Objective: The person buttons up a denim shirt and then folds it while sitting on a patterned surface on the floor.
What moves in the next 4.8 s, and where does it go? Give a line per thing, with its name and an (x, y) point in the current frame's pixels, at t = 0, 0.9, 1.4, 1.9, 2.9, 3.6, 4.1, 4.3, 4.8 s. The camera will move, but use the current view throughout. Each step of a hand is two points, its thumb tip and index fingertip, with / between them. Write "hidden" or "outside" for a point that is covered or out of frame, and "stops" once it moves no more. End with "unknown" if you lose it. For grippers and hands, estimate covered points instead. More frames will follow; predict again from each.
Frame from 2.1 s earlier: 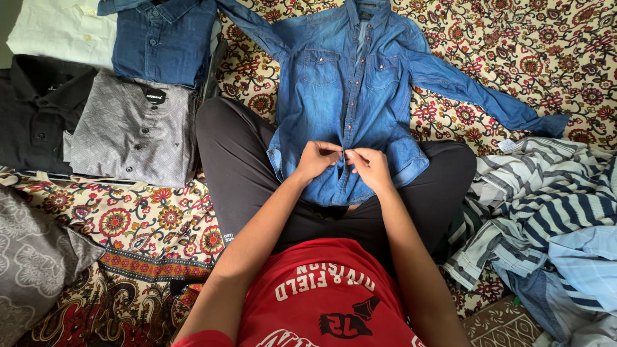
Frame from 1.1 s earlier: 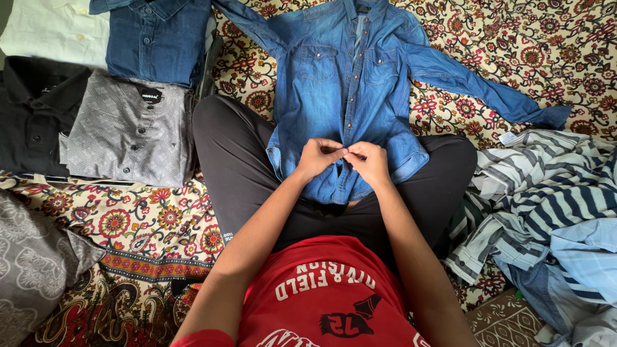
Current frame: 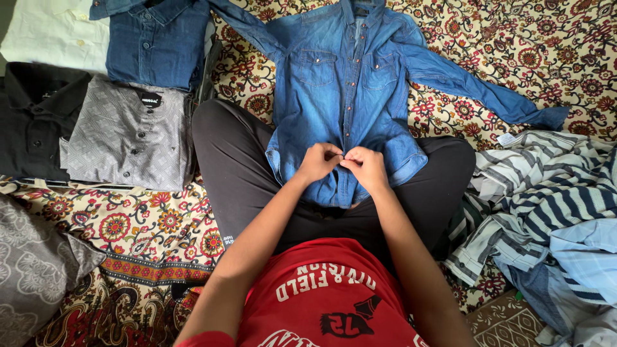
faded blue long-sleeved denim shirt: (349, 104) (343, 92) (346, 99) (345, 117) (345, 117) (339, 114) stops
left hand: (341, 157)/(340, 153) (255, 133)/(246, 135) (238, 163)/(232, 157) (294, 201)/(284, 175) (333, 238)/(325, 228) (334, 230)/(335, 225) (337, 233)/(333, 231) stops
right hand: (340, 160)/(345, 158) (440, 151)/(438, 150) (470, 193)/(467, 190) (389, 209)/(400, 202) (358, 235)/(353, 226) (427, 205)/(430, 198) (433, 212)/(436, 206) (436, 221)/(439, 216) (414, 226)/(416, 219)

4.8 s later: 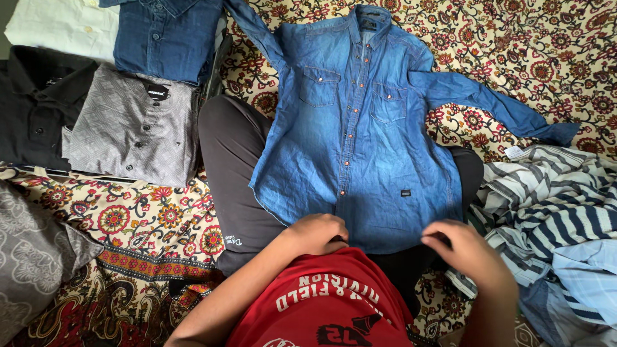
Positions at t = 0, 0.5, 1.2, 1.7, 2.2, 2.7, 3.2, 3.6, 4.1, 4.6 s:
left hand: (344, 248)/(342, 244) (361, 184)/(356, 176) (345, 162)/(337, 156) (346, 158)/(339, 152) (346, 157)/(338, 152) (347, 157)/(340, 151) (346, 156)/(338, 151) (346, 163)/(342, 160) (345, 157)/(346, 157) (335, 164)/(334, 159)
right hand: (422, 242)/(424, 235) (400, 186)/(399, 175) (538, 111)/(575, 101) (557, 119)/(564, 134) (589, 123)/(608, 126) (420, 72)/(427, 71) (454, 44)/(447, 46) (364, 131)/(365, 132) (334, 161)/(347, 157) (345, 163)/(348, 159)

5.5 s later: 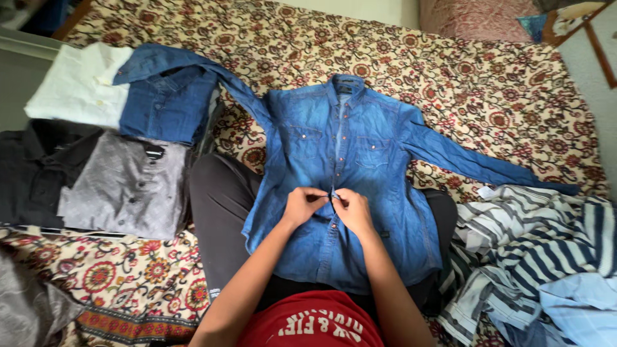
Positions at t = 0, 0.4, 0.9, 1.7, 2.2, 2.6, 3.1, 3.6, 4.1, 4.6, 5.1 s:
left hand: (325, 200)/(323, 195) (322, 203)/(321, 196) (324, 202)/(323, 195) (324, 205)/(326, 197) (326, 204)/(326, 198) (326, 205)/(327, 200) (327, 208)/(329, 203) (329, 208)/(332, 204) (332, 202)/(331, 201) stops
right hand: (334, 197)/(335, 194) (332, 200)/(332, 196) (329, 203)/(332, 199) (330, 204)/(332, 199) (334, 202)/(331, 201) (333, 204)/(333, 203) (332, 206)/(334, 204) (333, 207)/(335, 207) (332, 206)/(335, 203) (332, 207)/(335, 204) (335, 210)/(335, 206)

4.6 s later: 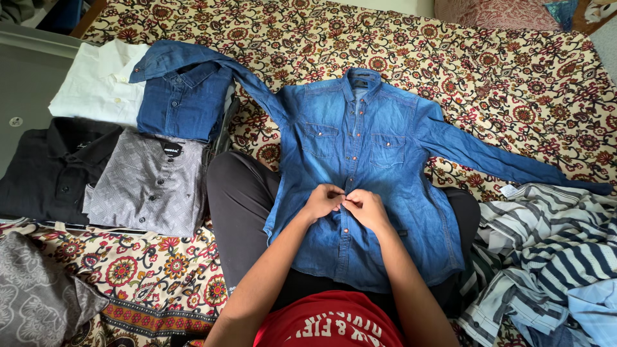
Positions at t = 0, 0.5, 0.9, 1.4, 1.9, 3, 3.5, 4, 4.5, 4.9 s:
left hand: (343, 198)/(343, 195) (341, 200)/(340, 195) (347, 219)/(341, 203) (344, 232)/(344, 206) (351, 174)/(338, 168) (344, 178)/(341, 173) stops
right hand: (345, 202)/(348, 200) (349, 206)/(348, 201) (354, 178)/(357, 176) (349, 186)/(353, 184) (355, 183)/(359, 182) (351, 178)/(356, 177) stops

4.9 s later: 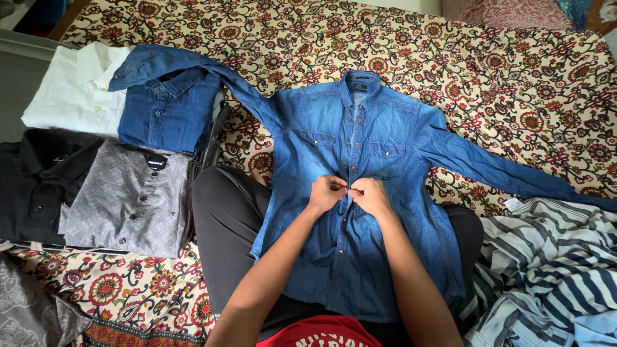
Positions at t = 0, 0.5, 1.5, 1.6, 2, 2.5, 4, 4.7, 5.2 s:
faded blue long-sleeved denim shirt: (349, 185) (350, 186) (347, 186) (347, 187) (349, 187) (350, 187) (352, 189) (344, 191) (347, 201)
left hand: (345, 189)/(344, 185) (350, 192)/(345, 187) (347, 193)/(343, 189) (347, 193)/(343, 189) (349, 194)/(345, 190) (346, 188)/(345, 188) (322, 182)/(320, 173) (272, 233)/(262, 209) (256, 262)/(255, 223)
right hand: (350, 191)/(352, 187) (350, 191)/(352, 190) (347, 193)/(351, 190) (347, 192)/(351, 190) (348, 193)/(352, 191) (350, 190)/(350, 189) (377, 196)/(380, 194) (426, 245)/(449, 237) (455, 264)/(462, 262)

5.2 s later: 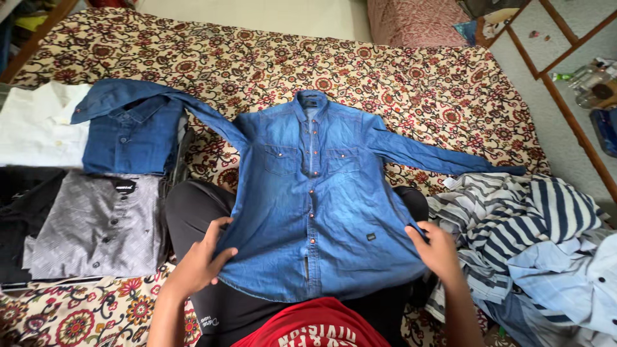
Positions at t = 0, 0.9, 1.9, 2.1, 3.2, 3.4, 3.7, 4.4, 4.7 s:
faded blue long-sleeved denim shirt: (311, 189) (306, 199) (311, 202) (312, 205) stops
left hand: (237, 251)/(232, 217) (248, 246)/(240, 229) (296, 201)/(298, 200) (299, 200)/(301, 200) (303, 199)/(299, 199) (305, 199)/(300, 198) (302, 199)/(298, 196) stops
right hand: (407, 229)/(413, 228) (381, 213)/(382, 208) (355, 168)/(355, 167) (395, 183)/(396, 182) unknown

